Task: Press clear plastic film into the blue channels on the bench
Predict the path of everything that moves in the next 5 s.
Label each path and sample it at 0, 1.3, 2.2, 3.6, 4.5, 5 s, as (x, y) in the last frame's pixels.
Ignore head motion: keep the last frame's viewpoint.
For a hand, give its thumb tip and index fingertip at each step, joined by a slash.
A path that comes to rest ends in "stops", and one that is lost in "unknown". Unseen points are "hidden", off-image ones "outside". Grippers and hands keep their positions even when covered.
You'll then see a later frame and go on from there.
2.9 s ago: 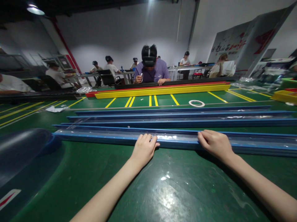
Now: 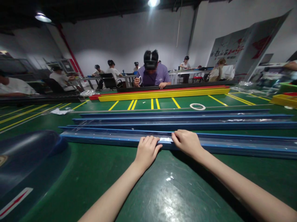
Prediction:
right hand: (173, 133)/(176, 140) (186, 137)/(190, 142) (195, 134)/(198, 141) (194, 135)/(198, 142) (194, 134)/(198, 142) (179, 136)/(182, 141)

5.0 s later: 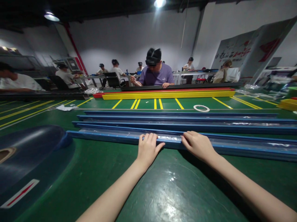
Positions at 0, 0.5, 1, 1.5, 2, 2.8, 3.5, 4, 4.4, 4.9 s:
right hand: (182, 137)/(185, 142) (170, 134)/(174, 140) (178, 136)/(182, 141) (187, 137)/(193, 144) (187, 136)/(192, 144) (188, 136)/(191, 144) (187, 136)/(191, 144) (180, 135)/(183, 143) (168, 134)/(170, 141) (169, 134)/(172, 141)

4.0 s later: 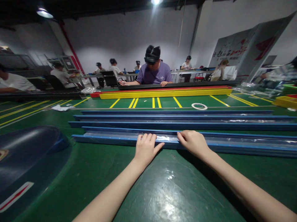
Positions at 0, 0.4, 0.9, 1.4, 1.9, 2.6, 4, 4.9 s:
long blue channel lined with clear film: (184, 141) (184, 141) (184, 141) (185, 141) (191, 141) stops
right hand: (178, 133)/(181, 141) (166, 133)/(168, 139) (167, 133)/(170, 139) (172, 134)/(176, 140) (194, 134)/(199, 142) (192, 134)/(197, 141) stops

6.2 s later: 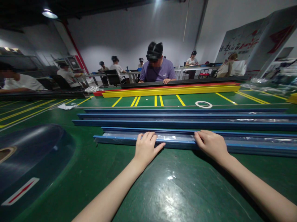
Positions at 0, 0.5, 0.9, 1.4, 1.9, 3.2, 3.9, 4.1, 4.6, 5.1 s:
long blue channel lined with clear film: (195, 141) (195, 141) (195, 141) (195, 141) (194, 141) (201, 146) (201, 149) (201, 151) (198, 153) (188, 151)
left hand: (164, 144)/(158, 138) (164, 144)/(158, 138) (164, 144)/(158, 138) (164, 143)/(157, 139) (164, 144)/(157, 140) (160, 147)/(152, 144) (162, 151)/(151, 148) (162, 152)/(151, 149) (147, 148)/(138, 148) (117, 138)/(117, 145)
right hand: (194, 134)/(199, 141) (194, 134)/(199, 142) (194, 134)/(199, 141) (194, 134)/(198, 142) (190, 135)/(195, 143) (169, 137)/(176, 141) (173, 141)/(178, 146) (173, 142)/(177, 147) (171, 144)/(175, 151) (164, 148)/(169, 155)

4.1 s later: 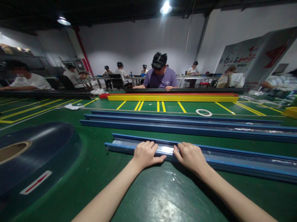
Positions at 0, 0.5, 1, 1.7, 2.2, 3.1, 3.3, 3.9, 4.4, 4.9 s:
long blue channel lined with clear film: (202, 156) (198, 157) (191, 155) (179, 151) (177, 153) (206, 156) (206, 155) (197, 148) (188, 144) (181, 140)
left hand: (165, 156)/(154, 152) (151, 151)/(142, 150) (123, 139)/(123, 146) (108, 138)/(112, 143) (103, 135)/(108, 139) (176, 150)/(173, 142) (186, 149)/(179, 144) (151, 136)/(150, 135) (131, 131)/(133, 128) (140, 130)/(141, 127)
right hand: (176, 146)/(179, 152) (174, 148)/(177, 155) (167, 151)/(171, 158) (130, 151)/(134, 151) (120, 147)/(117, 136) (221, 153)/(219, 147) (223, 153)/(220, 147) (214, 147)/(212, 141) (208, 140)/(208, 139) (195, 135)/(196, 137)

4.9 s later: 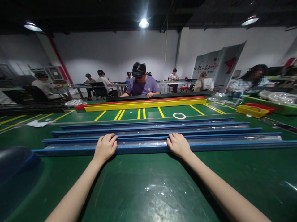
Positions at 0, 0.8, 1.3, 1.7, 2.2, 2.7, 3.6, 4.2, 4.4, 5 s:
long blue channel lined with clear film: (159, 145) (160, 139) (162, 138) (162, 137) (159, 133) stops
left hand: (115, 141)/(117, 138) (117, 135)/(119, 132) (118, 134)/(119, 131) (119, 133)/(120, 131) (118, 135)/(120, 131) (119, 135)/(121, 131) (151, 123)/(146, 119) (152, 122)/(146, 120) (152, 121)/(146, 120) (152, 123)/(146, 116)
right hand: (168, 139)/(170, 141) (166, 135)/(170, 136) (170, 137)/(168, 132) (174, 132)/(173, 127) (170, 123)/(170, 120) (166, 122)/(166, 119) (165, 122)/(166, 118) (163, 121)/(165, 119) (163, 122)/(166, 120) (163, 122)/(167, 116)

